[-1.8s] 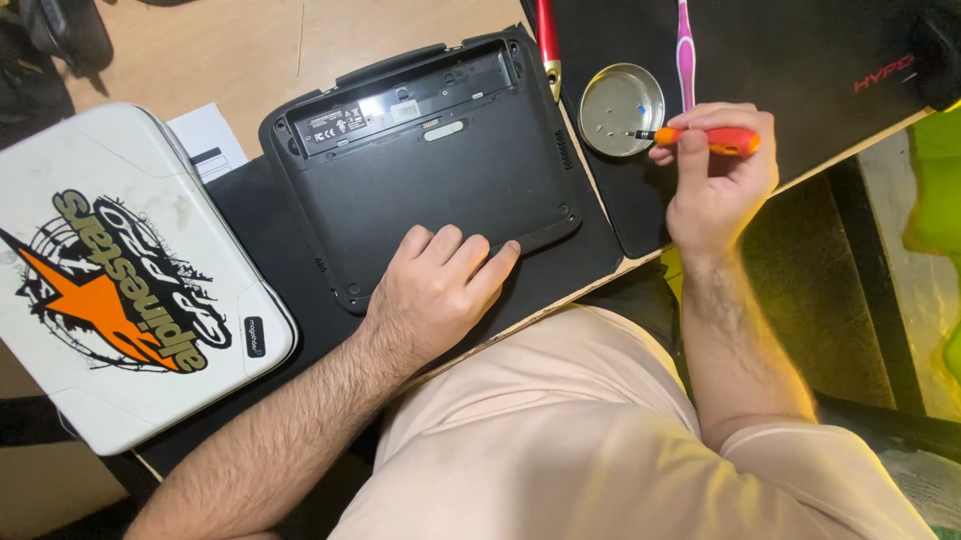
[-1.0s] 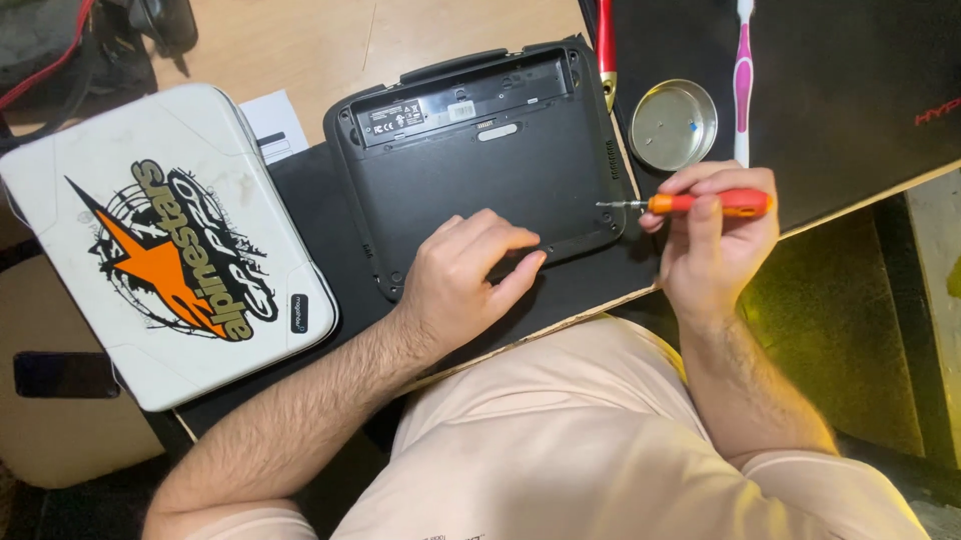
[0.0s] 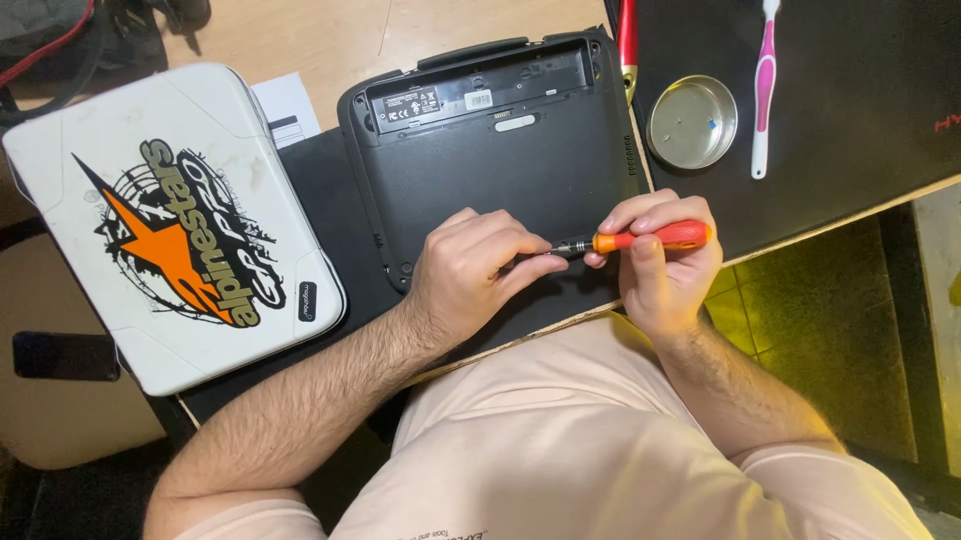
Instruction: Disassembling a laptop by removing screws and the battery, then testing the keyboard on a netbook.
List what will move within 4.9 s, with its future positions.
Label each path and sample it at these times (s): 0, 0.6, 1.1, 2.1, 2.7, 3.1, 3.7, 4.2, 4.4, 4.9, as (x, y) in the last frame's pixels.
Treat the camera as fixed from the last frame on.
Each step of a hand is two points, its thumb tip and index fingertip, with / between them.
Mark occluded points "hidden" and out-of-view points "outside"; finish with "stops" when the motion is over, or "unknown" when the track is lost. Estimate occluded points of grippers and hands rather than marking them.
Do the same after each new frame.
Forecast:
orange-red screwdriver: (634, 240) (634, 246) (637, 245) (689, 234) (686, 225) hidden hidden hidden hidden hidden
tiny screw: (550, 251) (552, 254) (552, 249) (630, 223) (631, 223) hidden hidden hidden hidden hidden
left hand: (564, 259)/(547, 249) (563, 258)/(550, 249) (569, 266)/(555, 242) (589, 236)/(607, 230) (591, 237)/(608, 228) (590, 235)/(606, 229) stops
right hand: (646, 236)/(640, 230) (644, 243)/(637, 237) (660, 247)/(648, 237) (664, 236)/(719, 218) (649, 221)/(714, 204) (683, 238)/(655, 213) (646, 214)/(685, 238) (631, 217)/(674, 227) (670, 218)/(674, 232) (668, 222)/(677, 226)

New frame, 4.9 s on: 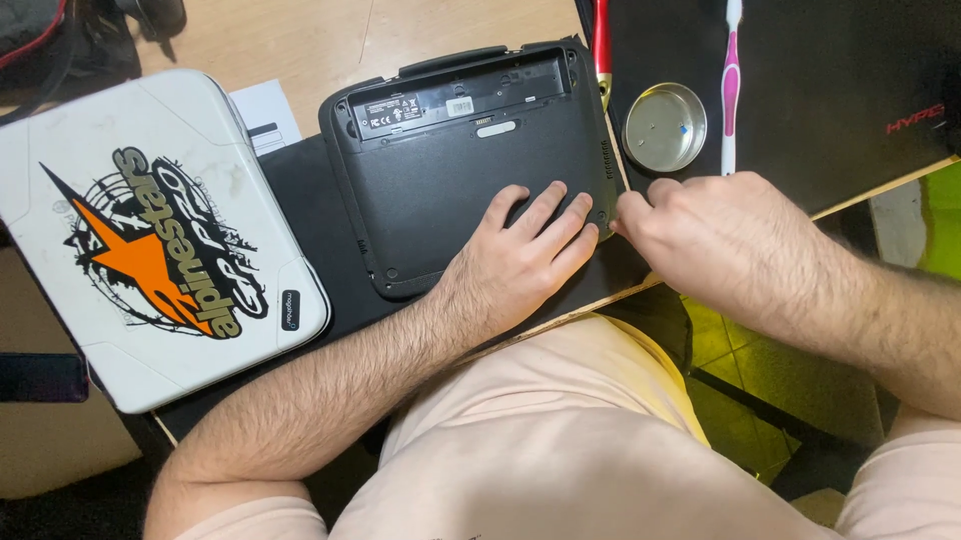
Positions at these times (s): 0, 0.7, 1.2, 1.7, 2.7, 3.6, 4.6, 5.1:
right hand: (650, 222)/(659, 226) (663, 217)/(657, 221) (659, 222)/(658, 237) (626, 236)/(657, 231) (616, 235)/(649, 229) (649, 223)/(650, 242) (646, 222)/(650, 236) (644, 218)/(632, 215)

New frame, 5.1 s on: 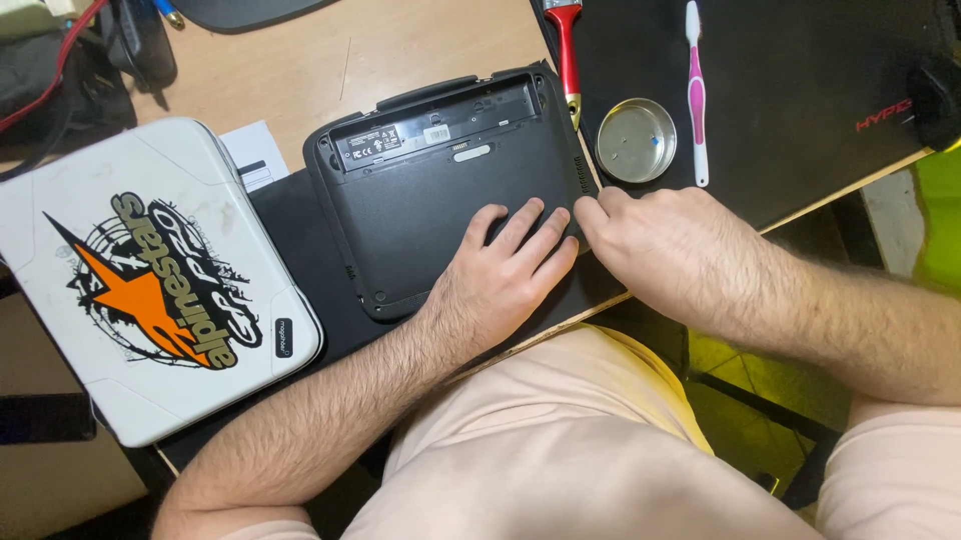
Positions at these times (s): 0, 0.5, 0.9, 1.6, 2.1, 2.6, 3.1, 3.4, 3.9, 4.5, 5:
orange-red screwdriver: hidden hidden hidden (715, 158) (682, 166) (697, 173) (521, 278) (503, 274) (498, 280) (484, 283) (494, 272)
tiny screw: hidden hidden hidden hidden (620, 152) (622, 161) (451, 291) (437, 299) (438, 298) (431, 301) (431, 295)
left hand: (549, 249)/(567, 241) (555, 264)/(572, 242) (556, 264)/(571, 242) (552, 262)/(571, 243) (553, 260)/(564, 241) (383, 205)/(398, 197) (422, 299)/(406, 263) (439, 299)/(433, 282) (442, 297)/(438, 293) (445, 300)/(438, 296) (450, 305)/(432, 283)
right hand: (621, 229)/(609, 226) (614, 231)/(611, 228) (614, 233)/(612, 223) (683, 147)/(697, 140) (663, 153)/(668, 152) (682, 162)/(685, 157) (495, 284)/(524, 257) (483, 279)/(516, 248) (466, 293)/(502, 256) (462, 300)/(509, 267) (479, 290)/(526, 246)

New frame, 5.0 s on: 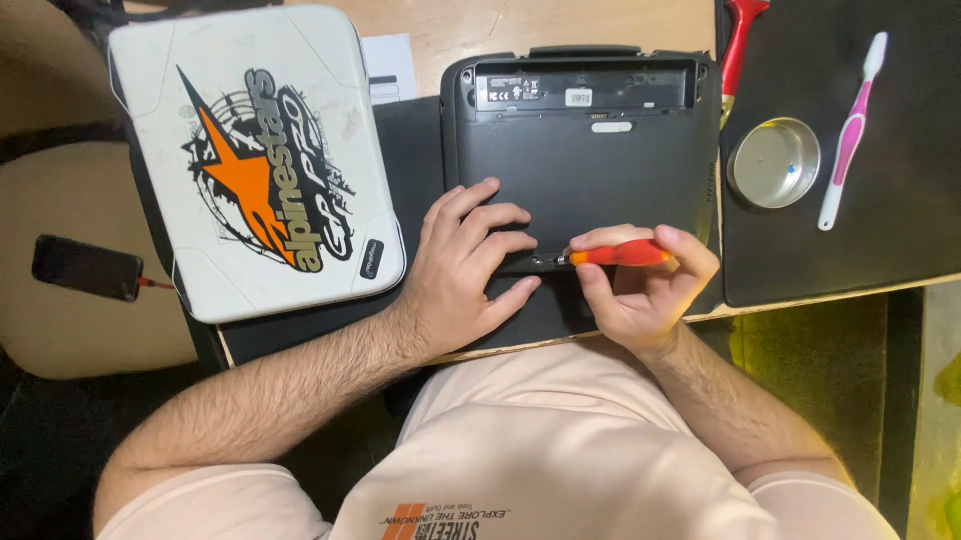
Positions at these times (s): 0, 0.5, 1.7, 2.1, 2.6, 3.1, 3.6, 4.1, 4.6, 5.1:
orange-red screwdriver: (610, 255) (591, 261) (537, 268) (527, 270) hidden hidden hidden hidden hidden hidden
left hand: (539, 275)/(529, 248) (530, 268)/(519, 262) (523, 264)/(513, 266) (520, 264)/(511, 263) (518, 260)/(508, 260) (518, 260)/(506, 260) (515, 263)/(510, 263) (514, 263)/(514, 246) (516, 262)/(506, 262) (517, 263)/(511, 258)
right hand: (584, 269)/(659, 238) (570, 271)/(635, 247) (535, 270)/(584, 272) (527, 274)/(587, 292) (550, 261)/(556, 276) (560, 256)/(564, 277) (563, 258)/(569, 290) (560, 259)/(543, 258) (557, 257)/(560, 287) (563, 256)/(559, 266)

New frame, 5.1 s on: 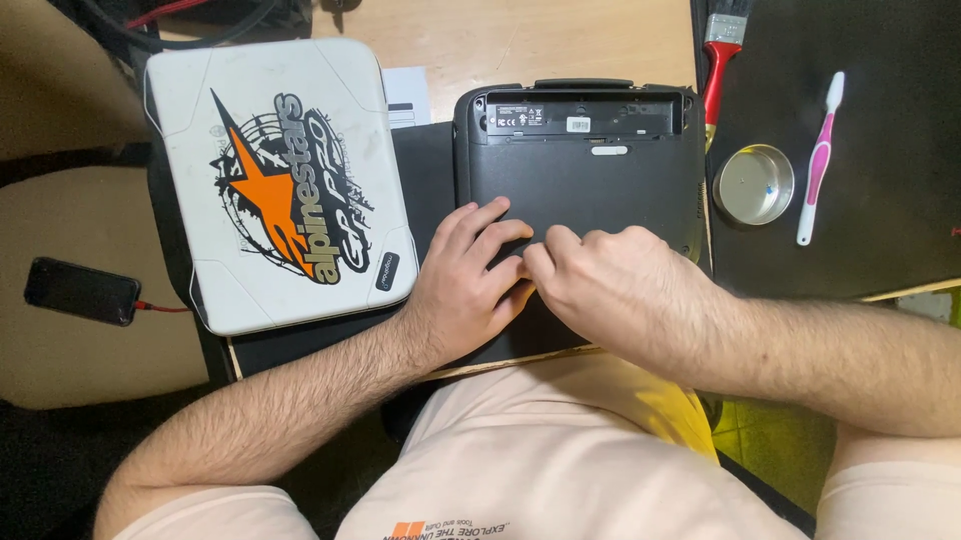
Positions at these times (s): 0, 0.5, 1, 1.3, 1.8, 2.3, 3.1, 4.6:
orange-red screwdriver: hidden hidden hidden hidden hidden hidden (692, 286) (639, 48)
black netbook: (580, 179) (580, 179) (580, 179) (580, 179) (580, 179) (580, 179) (580, 179) (581, 236)
left hand: (527, 272)/(522, 267) (526, 278)/(524, 252) (528, 283)/(526, 236) (530, 275)/(508, 201) (530, 278)/(511, 202) (530, 273)/(517, 208) (552, 287)/(541, 225) (594, 294)/(571, 207)
right hand: (571, 266)/(568, 275) (569, 269)/(561, 279) (580, 269)/(579, 290) (569, 271)/(573, 296) (574, 274)/(580, 297) (563, 267)/(560, 287) (686, 297)/(701, 288) (656, 62)/(665, 45)

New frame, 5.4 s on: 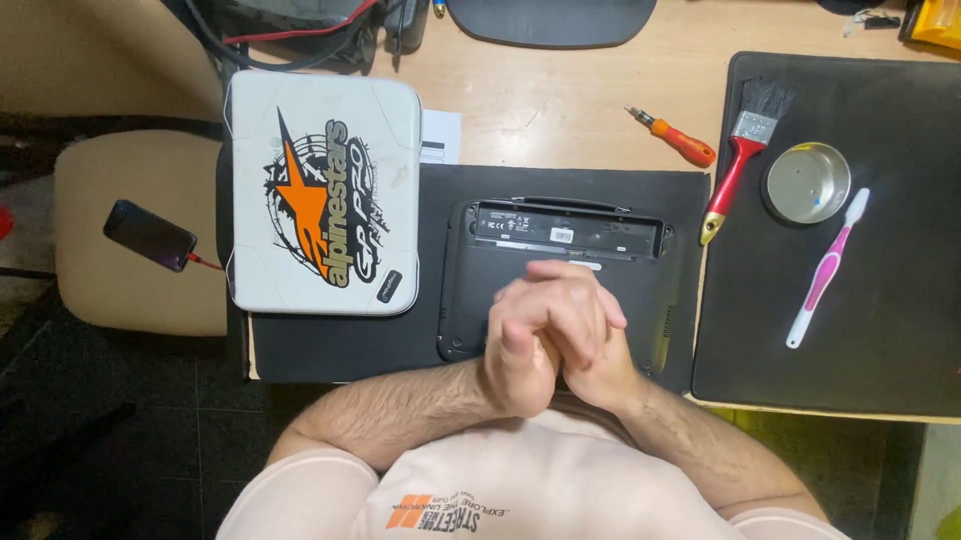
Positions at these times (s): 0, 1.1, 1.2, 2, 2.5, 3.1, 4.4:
black laptop battery: hidden outside (569, 0) (565, 287) (563, 280) (568, 229) (563, 223)
left hand: (515, 336)/(591, 361) (540, 36)/outside (528, 54)/outside (522, 295)/(547, 273) (478, 291)/(461, 262) (475, 240)/(473, 219) (496, 243)/(495, 192)
right hand: (537, 331)/(534, 274) (614, 258)/(626, 238) (623, 252)/(637, 227) (635, 324)/(658, 267) (636, 308)/(659, 278) (645, 255)/(664, 244) (624, 255)/(632, 190)

